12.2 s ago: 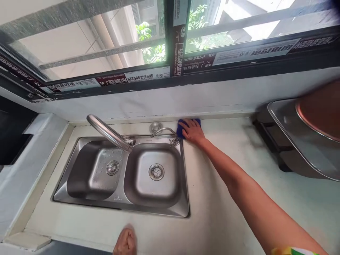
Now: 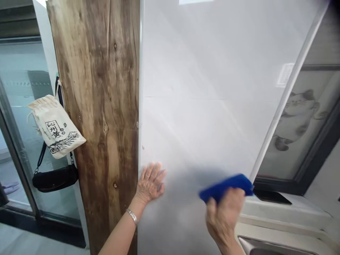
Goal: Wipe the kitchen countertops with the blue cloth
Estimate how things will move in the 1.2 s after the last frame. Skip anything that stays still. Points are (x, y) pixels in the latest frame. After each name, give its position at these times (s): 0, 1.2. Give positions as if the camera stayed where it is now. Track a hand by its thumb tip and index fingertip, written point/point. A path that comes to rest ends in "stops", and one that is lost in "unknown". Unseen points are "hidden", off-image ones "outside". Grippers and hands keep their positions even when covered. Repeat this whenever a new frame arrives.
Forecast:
blue cloth: (226, 188) outside
right hand: (199, 197)/(214, 179) outside/(213, 34)

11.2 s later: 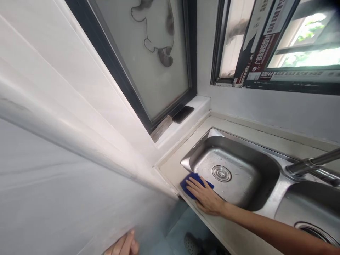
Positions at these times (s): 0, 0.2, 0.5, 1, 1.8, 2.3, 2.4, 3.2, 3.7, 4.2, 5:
blue cloth: (195, 186) (176, 171) (171, 168) (207, 205) outside outside outside hidden hidden hidden hidden
right hand: (198, 200)/(185, 188) (174, 181)/(168, 172) (170, 179)/(163, 171) (208, 224)/(193, 207) outside outside/(250, 250) outside unknown

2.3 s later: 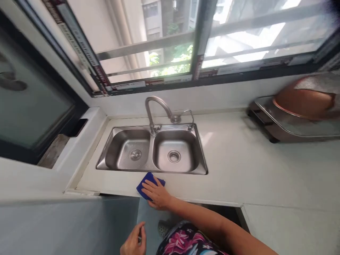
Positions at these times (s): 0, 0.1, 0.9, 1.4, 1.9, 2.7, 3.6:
blue cloth: (150, 186) (162, 187) (260, 158) (218, 157) (228, 173) (277, 174) outside
left hand: (141, 230)/(145, 224) (150, 215)/(153, 211) (158, 178)/(158, 182) (161, 179)/(160, 186) (177, 179)/(172, 186) (200, 198)/(193, 203) (298, 237)/(277, 230)
right hand: (147, 203)/(141, 191) (160, 203)/(152, 191) (248, 161)/(248, 151) (208, 164)/(207, 153) (220, 179)/(218, 169) (257, 169)/(268, 163) outside

